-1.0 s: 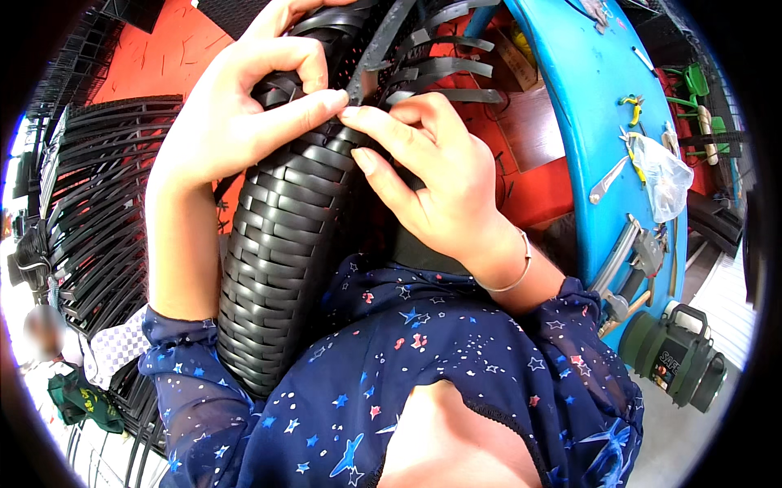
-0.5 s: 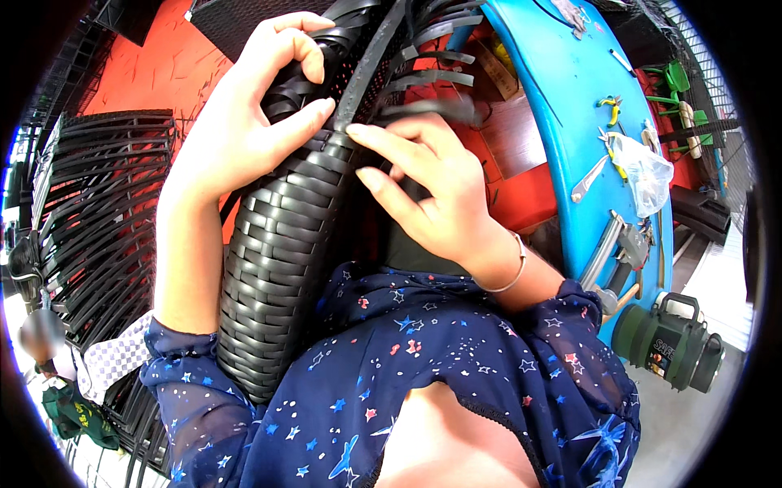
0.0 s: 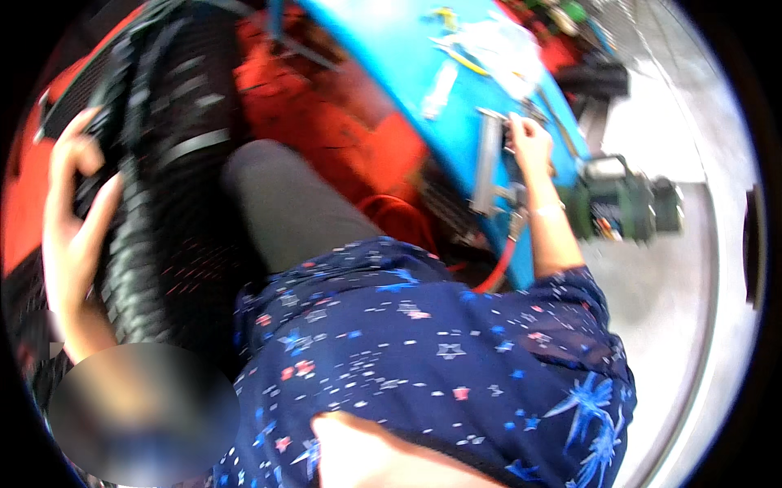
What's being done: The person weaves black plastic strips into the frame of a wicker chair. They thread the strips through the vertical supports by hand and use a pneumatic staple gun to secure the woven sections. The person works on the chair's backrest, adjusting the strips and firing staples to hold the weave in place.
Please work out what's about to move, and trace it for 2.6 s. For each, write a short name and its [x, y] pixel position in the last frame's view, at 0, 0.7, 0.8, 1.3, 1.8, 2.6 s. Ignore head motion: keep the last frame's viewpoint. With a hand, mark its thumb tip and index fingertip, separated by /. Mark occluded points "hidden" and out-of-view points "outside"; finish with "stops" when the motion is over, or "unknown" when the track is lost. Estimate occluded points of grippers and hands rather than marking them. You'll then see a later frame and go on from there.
grey pneumatic staple gun: [505, 165] [450, 166] [433, 170] [110, 179] [162, 92] [168, 97]
left hand: [98, 187]/[81, 160] [113, 203]/[92, 188] [114, 201]/[92, 189] [115, 206]/[96, 191] [123, 198]/[102, 177] [128, 197]/[100, 138]
right hand: [509, 111]/[507, 121] [503, 139]/[499, 144] [501, 134]/[494, 137] [377, 100]/[351, 56] [146, 167]/[164, 114] [144, 179]/[157, 118]

